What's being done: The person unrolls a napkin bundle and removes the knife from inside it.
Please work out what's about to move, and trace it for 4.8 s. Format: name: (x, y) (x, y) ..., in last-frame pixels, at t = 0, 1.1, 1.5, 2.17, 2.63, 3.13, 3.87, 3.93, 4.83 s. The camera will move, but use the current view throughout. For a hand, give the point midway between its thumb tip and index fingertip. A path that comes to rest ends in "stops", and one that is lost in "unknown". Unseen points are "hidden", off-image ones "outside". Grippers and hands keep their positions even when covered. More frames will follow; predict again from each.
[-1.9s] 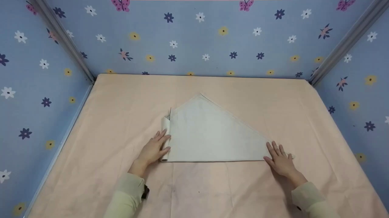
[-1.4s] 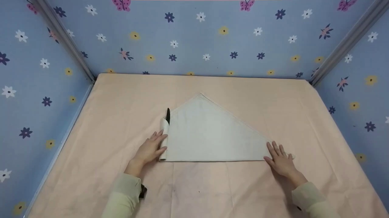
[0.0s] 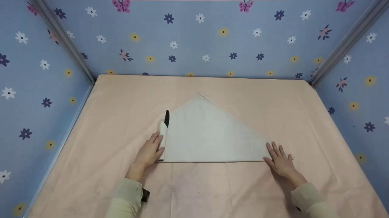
dark table knife: (167, 121) (167, 121) (166, 121) (163, 121) (161, 122) (159, 123) stops
left hand: (159, 139) (162, 137) (159, 136) (155, 136) (153, 136) (151, 137) (150, 137) (151, 137) (157, 139)

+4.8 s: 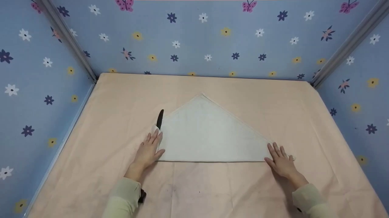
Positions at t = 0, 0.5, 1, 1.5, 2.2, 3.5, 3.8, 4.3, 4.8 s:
dark table knife: (159, 123) (159, 123) (159, 124) (158, 124) (156, 124) (152, 125) stops
left hand: (159, 138) (158, 139) (155, 139) (153, 138) (150, 138) (142, 139) (145, 138) (148, 140) (147, 140)

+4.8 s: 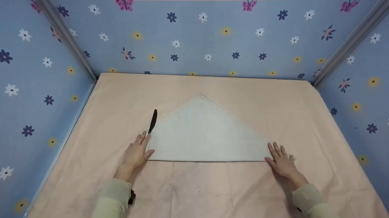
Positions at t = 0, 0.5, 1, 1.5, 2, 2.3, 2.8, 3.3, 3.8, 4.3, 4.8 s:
left hand: (148, 139) (144, 139) (140, 138) (138, 138) (137, 139) (136, 139) (133, 139) (133, 139) (136, 140) stops

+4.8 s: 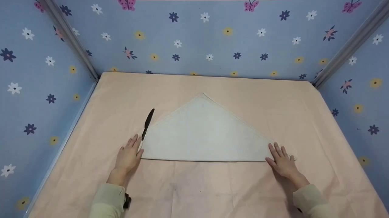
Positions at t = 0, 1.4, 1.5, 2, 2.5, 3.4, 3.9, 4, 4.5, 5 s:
dark table knife: (146, 128) (143, 127) (143, 127) (142, 128) (140, 129) (139, 129) stops
left hand: (138, 141) (130, 140) (130, 139) (129, 140) (128, 141) (130, 143) (130, 143) (130, 143) (126, 142) (123, 142)

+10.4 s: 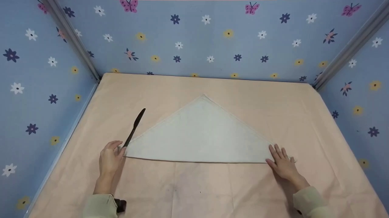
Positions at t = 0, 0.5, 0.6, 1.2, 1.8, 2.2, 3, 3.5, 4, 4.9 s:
left hand: (120, 142) (122, 144) (122, 144) (122, 147) (123, 149) (124, 148) (124, 135) (123, 134) (124, 134) (126, 136)

